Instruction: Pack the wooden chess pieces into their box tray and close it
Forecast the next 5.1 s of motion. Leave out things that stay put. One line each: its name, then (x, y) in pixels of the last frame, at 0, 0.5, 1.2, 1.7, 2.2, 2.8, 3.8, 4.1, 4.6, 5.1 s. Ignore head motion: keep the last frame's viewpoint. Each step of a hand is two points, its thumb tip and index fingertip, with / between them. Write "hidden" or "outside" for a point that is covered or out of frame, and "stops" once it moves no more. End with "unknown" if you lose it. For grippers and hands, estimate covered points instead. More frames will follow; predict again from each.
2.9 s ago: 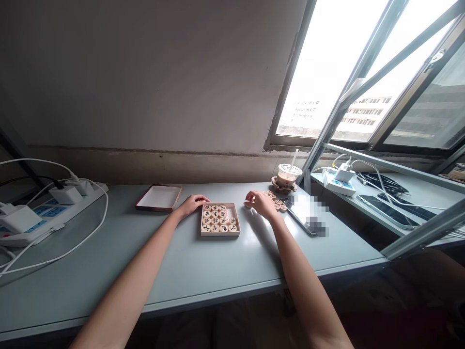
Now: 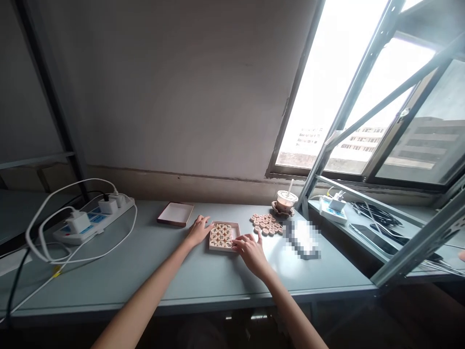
round wooden chess piece: hidden hidden hidden hidden hidden hidden hidden hidden (225, 233) (238, 223)
right hand: (234, 245)/(231, 245) (235, 243)/(235, 243) (256, 234)/(257, 234) (226, 225)/(223, 222) (224, 225)/(222, 221) (242, 218)/(239, 216) (241, 223)/(236, 220) (227, 233)/(220, 234) (227, 236)/(223, 232) (236, 223)/(236, 223)

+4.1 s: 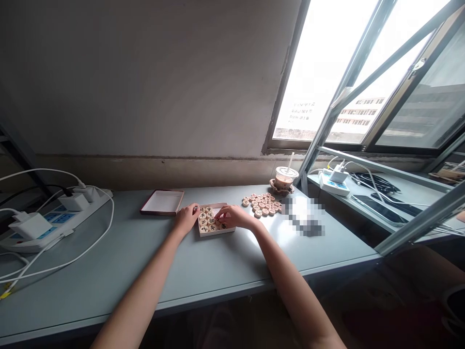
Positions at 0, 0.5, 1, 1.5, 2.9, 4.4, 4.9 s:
round wooden chess piece: hidden hidden hidden hidden (212, 215) (212, 215) (231, 200)
round wooden chess piece: hidden (220, 219) (234, 207) (240, 207) hidden hidden hidden
left hand: (199, 209)/(200, 208) (199, 208)/(200, 208) (199, 209)/(200, 208) (199, 209)/(200, 208) (198, 209)/(200, 208) (205, 213)/(206, 215) (205, 213)/(206, 216)
right hand: (223, 219)/(215, 221) (223, 222)/(219, 218) (232, 207)/(232, 206) (238, 207)/(238, 205) (237, 211)/(235, 209) (219, 222)/(209, 215) (231, 202)/(232, 200)

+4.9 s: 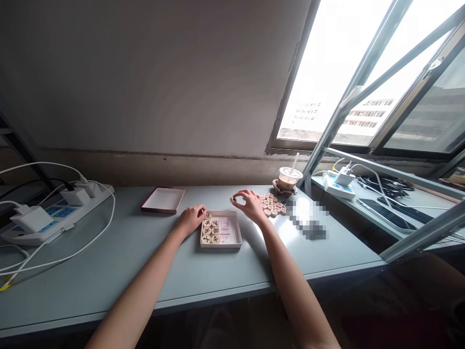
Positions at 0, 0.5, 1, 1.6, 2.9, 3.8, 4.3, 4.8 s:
round wooden chess piece: (215, 239) (215, 239) (215, 239) (215, 239) (215, 239) (246, 210) hidden hidden
right hand: (233, 201)/(233, 200) (223, 218)/(217, 212) (230, 208)/(231, 205) (219, 222)/(214, 219) (223, 231)/(217, 225) (245, 217)/(243, 210) (236, 207)/(232, 199) (221, 215)/(215, 208)

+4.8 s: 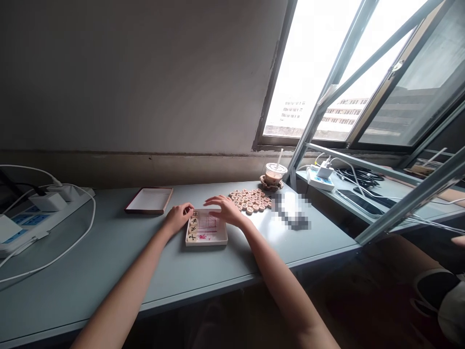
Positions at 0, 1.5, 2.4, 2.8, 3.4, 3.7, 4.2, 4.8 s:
round wooden chess piece: (192, 230) (192, 230) (192, 230) (196, 229) (226, 204) (224, 207) hidden hidden
right hand: (210, 212)/(204, 205) (206, 219)/(201, 214) (219, 206)/(213, 201) (196, 235)/(194, 227) (224, 208)/(224, 202) (226, 208)/(219, 207) (233, 206)/(227, 198) (231, 205)/(227, 200)

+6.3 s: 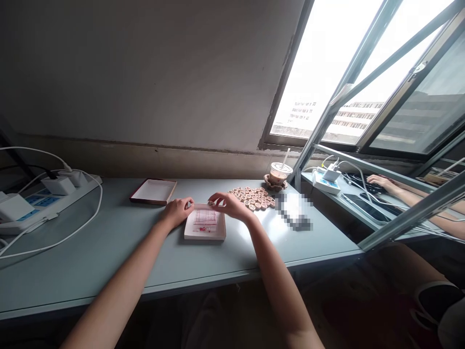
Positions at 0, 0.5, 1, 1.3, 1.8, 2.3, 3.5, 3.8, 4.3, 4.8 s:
chess box tray: (205, 223) (205, 223) (205, 223) (204, 218) (193, 207) (193, 207) (209, 214) (209, 216) (210, 222) (210, 222)
folded red-and-white board sheet: (205, 222) (205, 222) (205, 222) (205, 220) (210, 238) (199, 246) (198, 214) (205, 212) stops
round wooden chess piece: (211, 203) (232, 205) hidden hidden hidden hidden hidden hidden hidden hidden
left hand: (193, 204)/(193, 206) (187, 202)/(189, 204) (189, 201)/(190, 204) (187, 201)/(187, 203) (173, 195)/(166, 185) (178, 195)/(174, 188) (198, 208)/(201, 200) (196, 201)/(204, 199) (198, 210)/(201, 192) (198, 212)/(202, 199)
right hand: (212, 209)/(208, 205) (235, 209)/(232, 207) (207, 217)/(204, 205) (205, 221)/(205, 215) (211, 241)/(206, 234) (200, 240)/(185, 225) (205, 209)/(204, 209) (213, 205)/(211, 205) (217, 205)/(211, 204) (215, 209)/(210, 198)

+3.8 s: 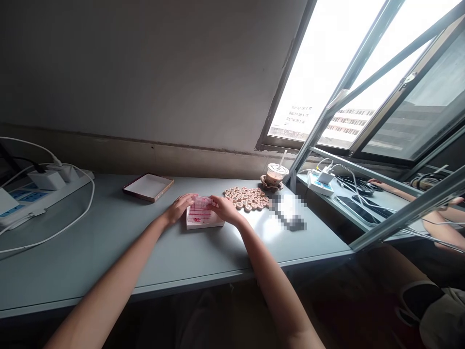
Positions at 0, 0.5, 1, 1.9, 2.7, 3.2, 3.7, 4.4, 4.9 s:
folded red-and-white board sheet: (201, 210) (203, 212) (200, 211) (207, 221) stops
round wooden chess piece: hidden hidden hidden hidden (226, 200) (208, 206) (198, 208) hidden hidden
left hand: (192, 200)/(200, 197) (194, 209)/(198, 190) (194, 210)/(199, 198) (192, 206)/(195, 202) (196, 205)/(199, 203) (197, 201)/(200, 202) (200, 206)/(200, 203) stops
right hand: (210, 204)/(208, 204) (213, 204)/(207, 203) (212, 208)/(206, 197) (224, 195)/(222, 194) (228, 202)/(228, 202) (209, 207)/(209, 206) (223, 204)/(222, 203) (217, 206)/(214, 202) (208, 208)/(207, 206)

